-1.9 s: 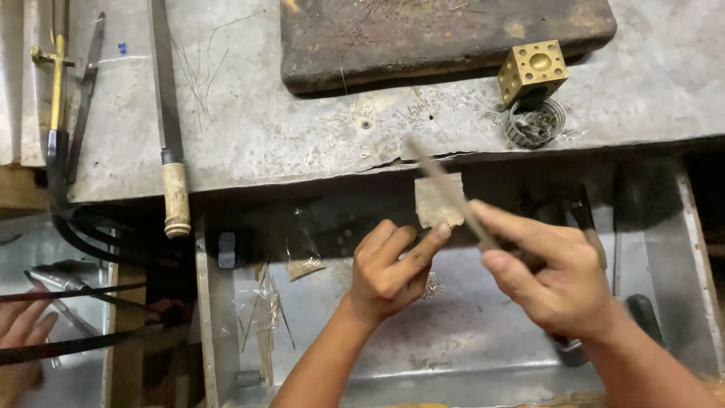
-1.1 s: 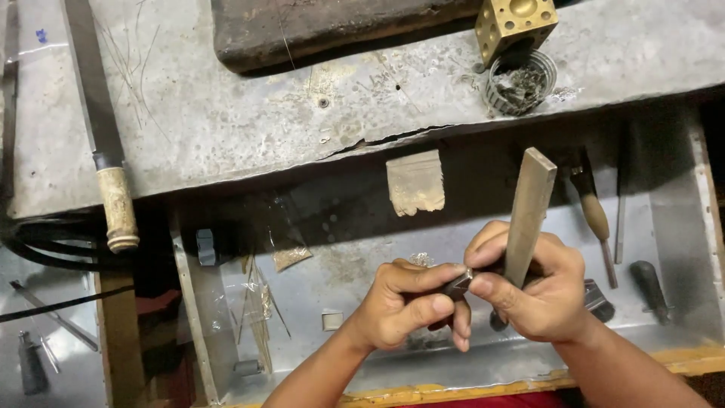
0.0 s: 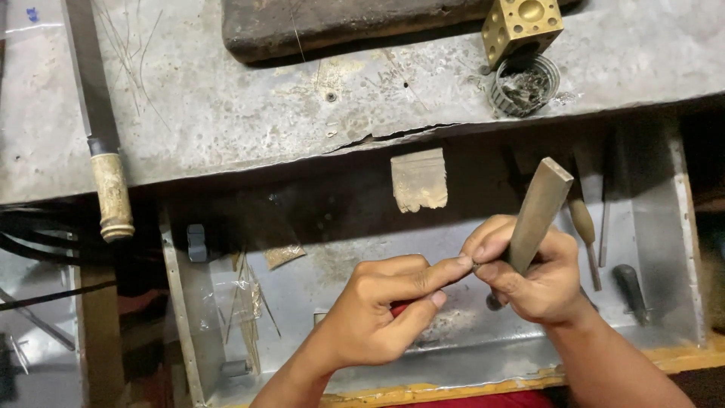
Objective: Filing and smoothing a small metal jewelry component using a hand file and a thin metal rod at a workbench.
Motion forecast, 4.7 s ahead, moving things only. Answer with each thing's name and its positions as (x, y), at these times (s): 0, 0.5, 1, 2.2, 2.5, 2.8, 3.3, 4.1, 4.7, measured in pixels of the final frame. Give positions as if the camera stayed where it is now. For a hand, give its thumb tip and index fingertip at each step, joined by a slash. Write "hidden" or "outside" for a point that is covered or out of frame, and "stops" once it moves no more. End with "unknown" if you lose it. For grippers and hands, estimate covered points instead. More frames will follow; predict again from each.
flat hand file with black handle: (521, 254) (520, 250) (489, 309) (460, 231) (503, 315) (465, 233) (507, 291) (483, 256) (528, 233)
small red-handled pliers: (408, 305) (406, 304) (386, 237) (386, 230) (388, 227) (385, 228) (373, 222) (373, 229) (404, 281)
tiny metal jewelry piece: (475, 265) (473, 264) hidden hidden hidden hidden hidden hidden (465, 240)
left hand: (438, 293)/(464, 261) (436, 289)/(464, 260) (401, 236)/(424, 217) (404, 226)/(430, 212) (402, 226)/(430, 215) (397, 225)/(425, 212) (389, 213)/(429, 210) (401, 216)/(429, 208) (443, 270)/(452, 241)
right hand: (483, 266)/(481, 257) (482, 258)/(479, 252) (501, 318)/(481, 275) (465, 253)/(450, 207) (511, 328)/(495, 279) (472, 252)/(454, 211) (502, 302)/(489, 259) (482, 270)/(471, 228) (476, 240)/(473, 234)

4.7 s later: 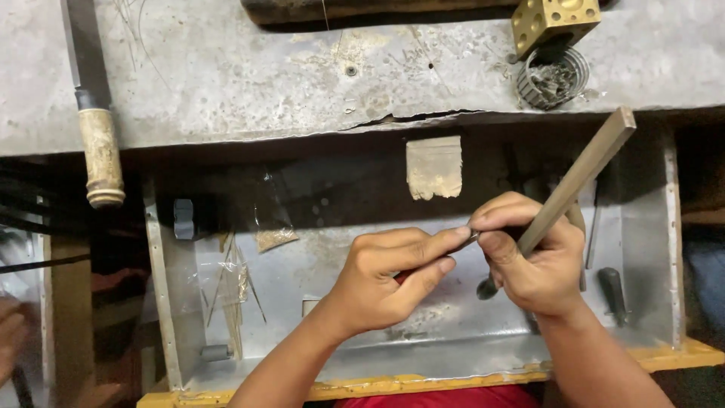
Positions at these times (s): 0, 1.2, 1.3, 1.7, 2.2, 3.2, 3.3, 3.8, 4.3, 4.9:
flat hand file with black handle: (539, 230) (504, 302) (499, 278) (515, 261) (506, 293) (499, 266) (482, 235) (494, 261) (540, 234) (519, 237)
small red-handled pliers: (410, 271) (381, 209) (383, 209) (382, 210) (379, 214) (379, 216) (378, 215) (377, 217) (415, 266) (410, 248)
tiny metal jewelry piece: (475, 233) (447, 199) hidden hidden hidden hidden hidden hidden (472, 233) (463, 223)
left hand: (450, 262)/(463, 233) (407, 203)/(443, 200) (412, 205)/(445, 200) (413, 198)/(443, 198) (408, 208)/(439, 204) (407, 206)/(441, 200) (406, 206)/(439, 202) (406, 212)/(440, 199) (451, 265)/(460, 229) (434, 240)/(454, 224)
right hand: (486, 234)/(482, 228) (513, 310)/(496, 265) (500, 289)/(490, 250) (527, 278)/(514, 233) (514, 305)/(502, 257) (494, 272)/(493, 237) (480, 253)/(472, 214) (487, 270)/(487, 237) (492, 243)/(493, 230) (499, 255)/(493, 194)

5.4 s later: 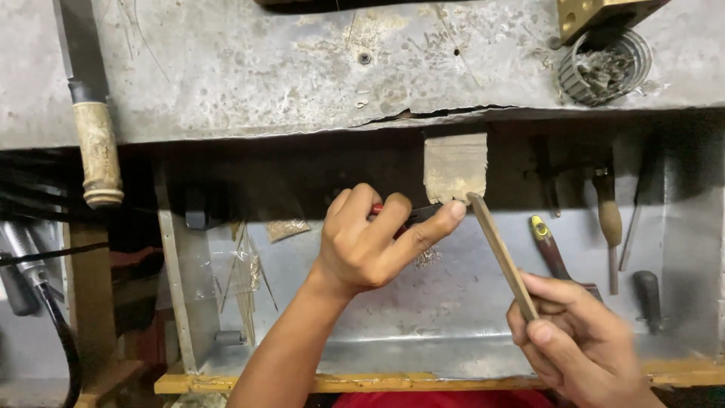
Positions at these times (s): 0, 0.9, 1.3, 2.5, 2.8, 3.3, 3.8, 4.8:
flat hand file with black handle: (530, 315) (508, 247) (540, 309) (540, 309) (521, 309) (511, 258) (590, 234) (564, 237)
small red-handled pliers: (394, 215) (392, 216) (392, 216) (409, 229) (409, 227) (395, 213) (282, 242) (336, 219)
tiny metal jewelry piece: (468, 203) hidden hidden hidden hidden hidden (332, 195) hidden
left hand: (422, 203)/(461, 207) (419, 210)/(458, 205) (426, 204)/(459, 209) (433, 221)/(455, 210) (425, 221)/(457, 210) (415, 206)/(463, 207) (301, 213)/(307, 213) (376, 210)/(359, 182)
right hand: (538, 329)/(521, 273) (496, 265)/(494, 222) (533, 322)/(533, 267) (555, 324)/(529, 275) (538, 327)/(520, 275) (505, 275)/(507, 232) (605, 283)/(578, 232) (539, 244)/(536, 218)

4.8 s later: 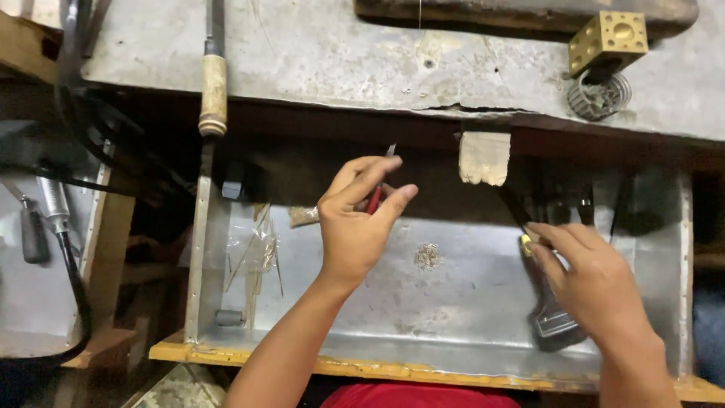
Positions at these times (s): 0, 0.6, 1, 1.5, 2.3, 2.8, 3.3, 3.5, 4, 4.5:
flat hand file with black handle: (552, 254) (564, 264) (564, 264) (564, 264) (564, 264) (564, 264) (564, 264) (564, 264) (564, 264) (560, 277)
small red-handled pliers: (376, 193) (393, 205) (396, 213) (413, 220) (444, 246) (441, 257) (446, 256) (445, 260) (434, 255) (440, 242)
left hand: (411, 189)/(401, 163) (414, 198)/(416, 197) (413, 209)/(425, 202) (428, 225)/(436, 189) (448, 241)/(482, 222) (448, 256)/(479, 230) (452, 256)/(486, 229) (449, 259)/(482, 233) (449, 252)/(469, 220) (447, 243)/(479, 211)
right hand: (533, 249)/(532, 227) (437, 259)/(442, 257) (435, 259)/(442, 261) (438, 252)/(438, 253) (491, 229)/(506, 215) (479, 229)/(476, 221) (490, 233)/(486, 230) (487, 230)/(482, 224) (527, 216)/(536, 206) (570, 296)/(568, 275)

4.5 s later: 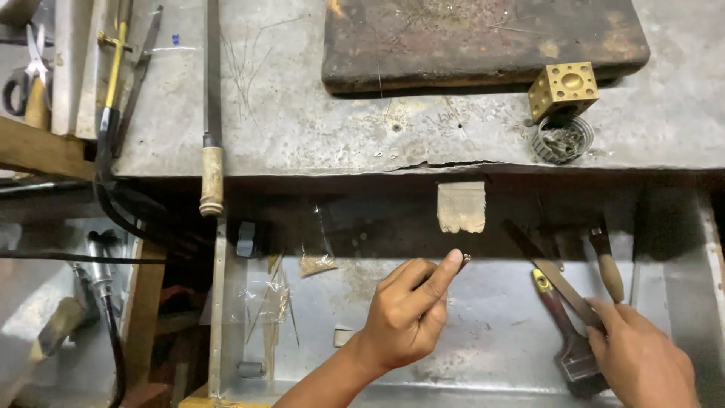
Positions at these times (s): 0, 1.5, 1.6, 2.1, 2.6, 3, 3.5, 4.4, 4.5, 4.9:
flat hand file with black handle: (581, 308) (525, 316) (524, 316) (526, 313) (519, 304) (539, 322) (541, 325) (540, 299) (536, 325) (510, 293)
small red-handled pliers: (424, 288) (416, 240) (417, 239) (410, 236) (410, 237) (407, 238) (408, 238) (419, 243) (420, 243) (414, 240)
tiny metal jewelry piece: (467, 257) (465, 231) (465, 232) (465, 232) (465, 232) (464, 232) (464, 232) hidden hidden hidden
left hand: (435, 287)/(455, 257) (428, 240)/(460, 234) (423, 240)/(460, 233) (439, 232)/(458, 234) (431, 232)/(458, 234) (428, 229)/(459, 233) (431, 231)/(459, 234) (435, 240)/(459, 233) (433, 242)/(459, 234) (429, 238)/(462, 232)
right hand: (594, 329)/(591, 305) (530, 327)/(523, 299) (526, 329)/(524, 298) (530, 326)/(525, 299) (524, 320)/(517, 293) (544, 336)/(537, 306) (547, 339)/(538, 309) (544, 328)/(538, 268) (544, 347)/(528, 294) (512, 308)/(498, 266)

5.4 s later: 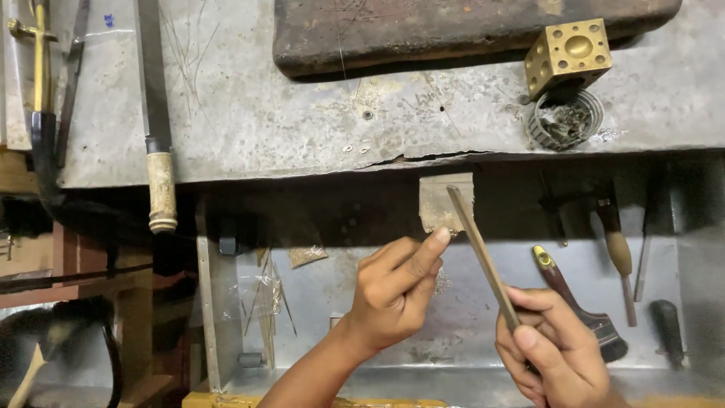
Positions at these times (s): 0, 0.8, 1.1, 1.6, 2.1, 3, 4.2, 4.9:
flat hand file with black handle: (510, 316) (492, 267) (543, 333) (524, 278) (477, 251) (550, 316) (508, 264) (510, 228)
left hand: (434, 259)/(442, 234) (424, 242)/(450, 231) (424, 242)/(450, 234) (427, 241)/(451, 234) (425, 237)/(452, 233) (425, 237)/(452, 236) (431, 237)/(454, 230) (427, 249)/(452, 233)
right hand: (526, 333)/(501, 291) (497, 283)/(482, 242) (549, 351)/(533, 306) (534, 296)/(512, 252) (489, 277)/(474, 236) (559, 332)/(533, 284) (517, 279)/(500, 238) (517, 266)/(499, 204)

